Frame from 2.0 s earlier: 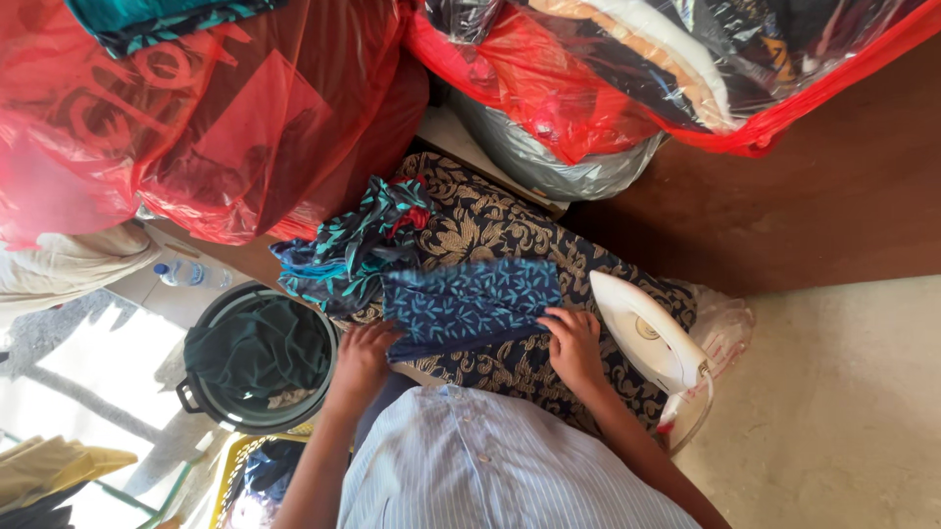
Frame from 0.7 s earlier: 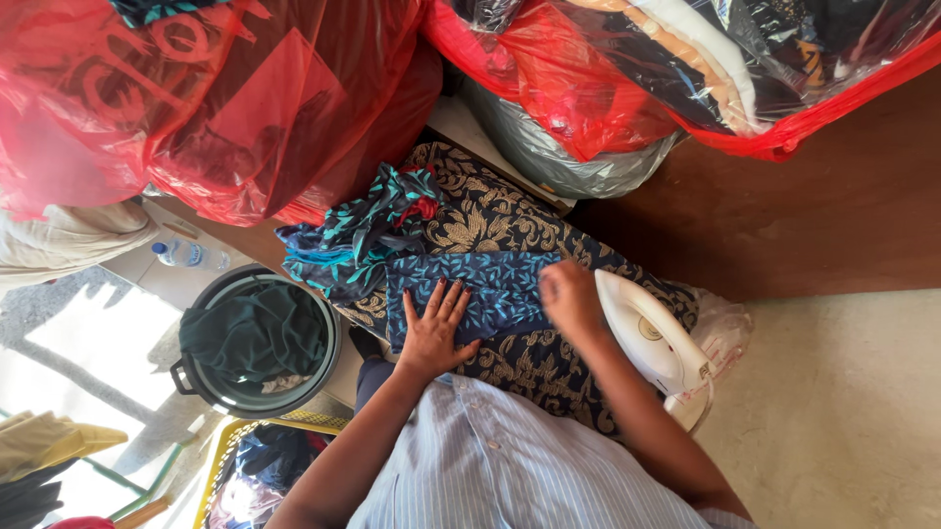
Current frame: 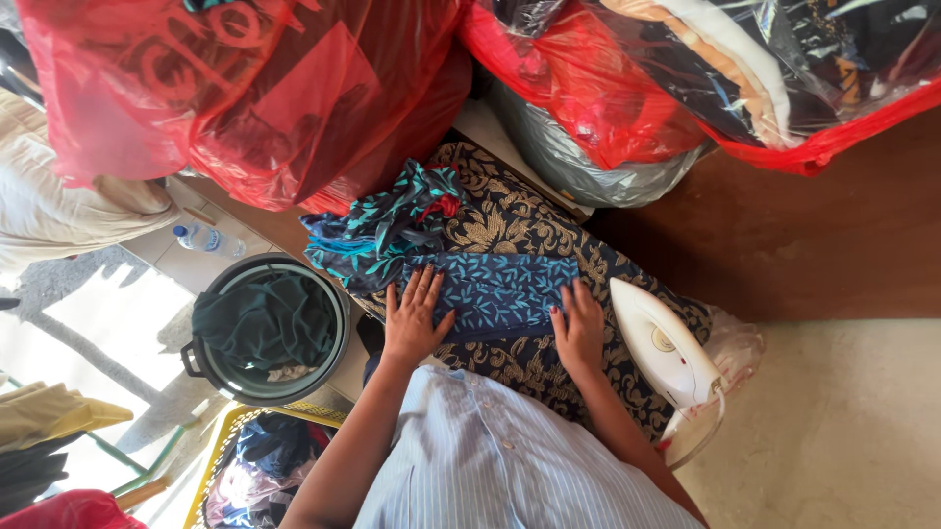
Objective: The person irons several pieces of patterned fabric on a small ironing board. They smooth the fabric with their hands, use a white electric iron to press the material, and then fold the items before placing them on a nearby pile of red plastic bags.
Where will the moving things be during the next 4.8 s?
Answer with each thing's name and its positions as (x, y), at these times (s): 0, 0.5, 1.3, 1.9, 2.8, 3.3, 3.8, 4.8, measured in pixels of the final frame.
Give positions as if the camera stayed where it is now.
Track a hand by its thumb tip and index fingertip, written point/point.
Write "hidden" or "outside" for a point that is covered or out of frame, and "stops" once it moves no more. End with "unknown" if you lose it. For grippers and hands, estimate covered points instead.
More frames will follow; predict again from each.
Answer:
blue cloth with small leaf print: (493, 295) (490, 297) (458, 300) (459, 305) (478, 307) (477, 320) (451, 334) (451, 334)
white electric iron: (665, 342) (665, 342) (665, 342) (665, 342) (665, 342) (665, 342) (650, 375) (488, 328)
left hand: (453, 312)/(437, 271) (455, 317)/(437, 275) (439, 337)/(435, 309) (453, 319)/(457, 292) (491, 343)/(469, 293) (470, 362)/(452, 313) (420, 367)/(425, 354) (428, 362)/(431, 352)
right hand: (549, 311)/(567, 286) (565, 309)/(574, 303) (503, 303)/(507, 274) (505, 281)/(500, 268) (498, 272)/(499, 254) (526, 314)/(532, 280) (623, 346)/(649, 327) (467, 343)/(474, 305)

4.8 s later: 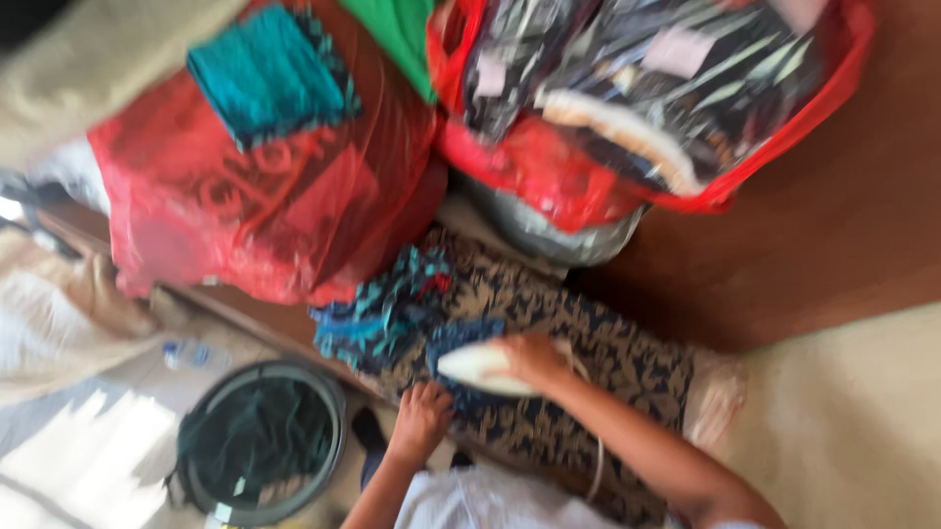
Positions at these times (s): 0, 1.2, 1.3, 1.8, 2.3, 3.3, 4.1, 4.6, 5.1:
blue cloth with small leaf print: (463, 353) (463, 353) (463, 353) (488, 388) (489, 377) (483, 353) (497, 309) (483, 329) (483, 329)
white electric iron: (500, 367) (600, 329) (600, 329) (588, 356) (588, 356) (588, 356) (588, 356) (572, 345) (500, 353)
left hand: (449, 408)/(450, 397) (452, 416)/(451, 406) (460, 410)/(461, 394) (497, 361)/(499, 332) (502, 366)/(496, 330) (480, 331)/(496, 312) (435, 361)/(442, 352) (440, 368)/(432, 359) (433, 368)/(427, 361)
right hand: (483, 382)/(484, 347) (572, 311)/(600, 278) (558, 319)/(577, 294) (509, 392)/(519, 394) (511, 405)/(519, 412) (503, 401)/(517, 381) (524, 399)/(518, 394) (573, 333)/(582, 316) (499, 344)/(503, 327)

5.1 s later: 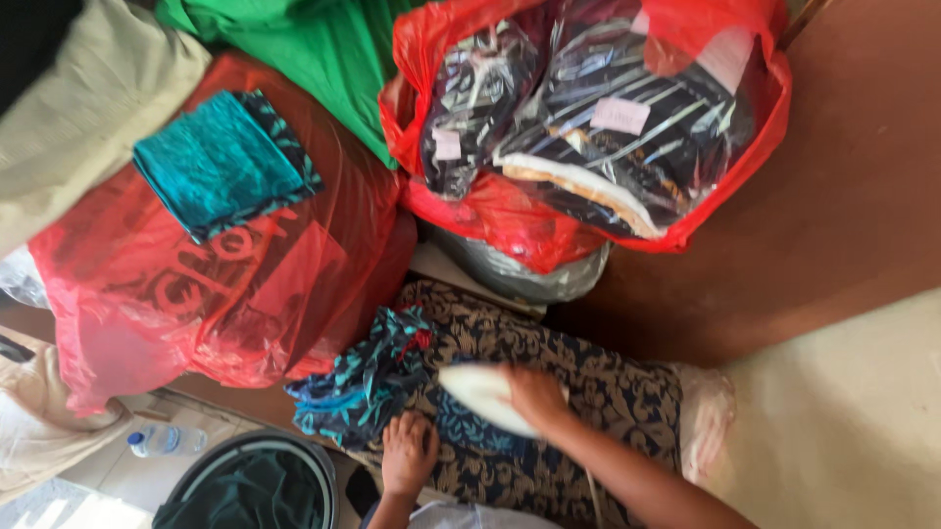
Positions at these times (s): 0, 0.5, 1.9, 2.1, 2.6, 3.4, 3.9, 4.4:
blue cloth with small leaf print: (479, 417) (479, 417) (494, 388) (490, 390) (491, 385) (288, 151) (218, 139) (187, 109)
white electric iron: (500, 397) (495, 434) (616, 366) stops
left hand: (433, 429)/(426, 423) (434, 432)/(427, 428) (443, 420)/(434, 410) (447, 422)/(431, 415) (462, 412)/(452, 400) (253, 248)/(246, 213) (221, 218)/(207, 204) (229, 173)/(194, 137)
right hand: (498, 394)/(500, 375) (498, 433)/(504, 412) (510, 436)/(515, 406) (523, 435)/(539, 418) (540, 398)/(540, 394) (405, 177)/(406, 168) (331, 165)/(327, 155) (265, 131)/(253, 91)

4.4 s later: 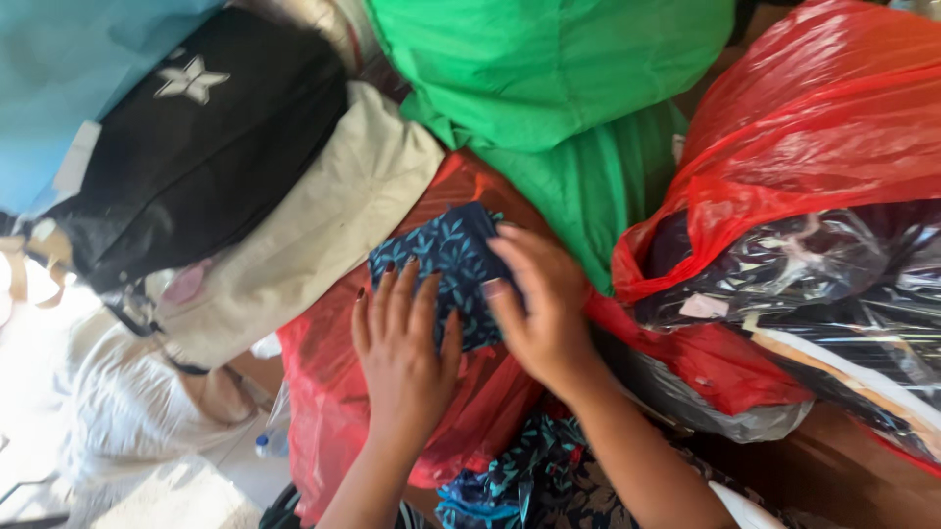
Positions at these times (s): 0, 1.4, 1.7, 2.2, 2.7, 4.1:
white electric iron: (743, 508) outside outside outside outside outside
dark navy cloth with large teal leaves: (532, 453) (532, 453) (532, 453) (532, 453) (532, 453) outside
left hand: (451, 319)/(428, 279) outside/(563, 521) outside/(558, 527) outside outside outside
right hand: (499, 287)/(502, 248) outside/(734, 522) outside/(735, 525) outside outside/(776, 519) outside

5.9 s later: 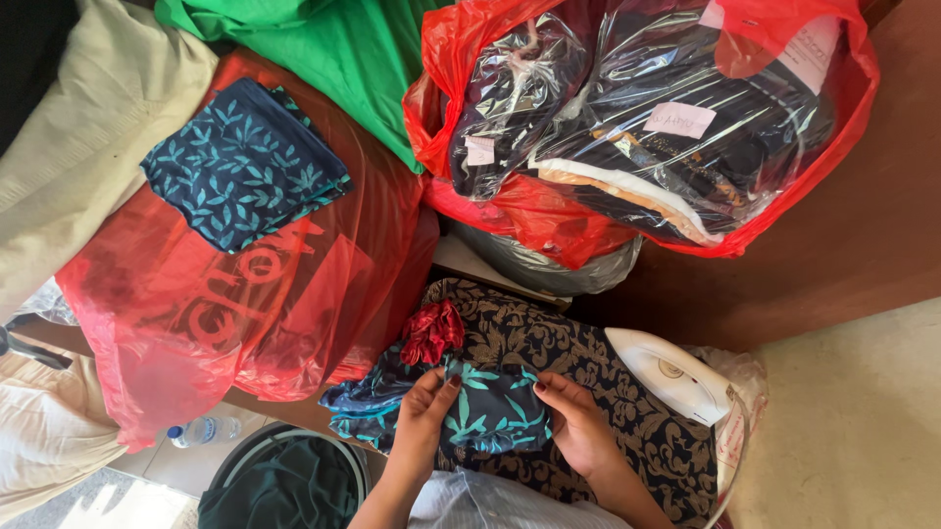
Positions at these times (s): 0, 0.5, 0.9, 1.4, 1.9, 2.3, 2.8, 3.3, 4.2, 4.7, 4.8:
dark navy cloth with large teal leaves: (496, 407) (493, 403) (509, 385) (535, 351) (513, 371) (533, 313) (517, 361) (509, 389) (500, 367) (502, 376) (504, 368)
left hand: (456, 382)/(465, 381) (456, 384)/(460, 377) (477, 340)/(481, 336) (497, 394)/(494, 390) (476, 428)/(470, 428) (497, 292)/(492, 301) (484, 405)/(478, 407) (477, 449)/(472, 445) (470, 434)/(462, 415) stops
right hand: (540, 391)/(532, 386) (546, 390)/(540, 386) (566, 354)/(567, 347) (571, 411)/(571, 404) (549, 440)/(552, 434) (582, 319)/(582, 313) (562, 423)/(558, 420) (513, 346)/(513, 331) (490, 288)/(490, 271) (471, 357)/(480, 317) (471, 407)/(471, 359)

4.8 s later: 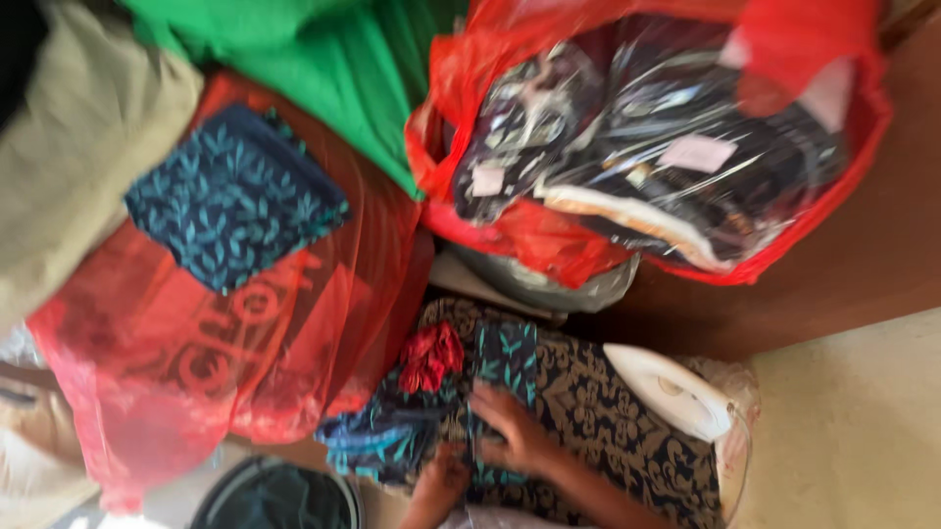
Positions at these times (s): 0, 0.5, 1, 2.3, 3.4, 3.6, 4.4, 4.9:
dark navy cloth with large teal leaves: (504, 397) (511, 460) (559, 465) (529, 428) (542, 419) stops
left hand: (467, 475)/(462, 446) (510, 460)/(501, 410) (474, 468)/(473, 454) (480, 465)/(479, 427) (480, 462)/(484, 422) (483, 461)/(483, 423) (474, 442)/(469, 428) (490, 419)/(491, 410)
right hand: (477, 445)/(474, 392) (528, 440)/(518, 447) (627, 435)/(607, 435) (586, 421)/(596, 416) (614, 415)/(618, 412) (606, 408)/(614, 396) (520, 430)/(522, 423) (545, 427)/(545, 423)

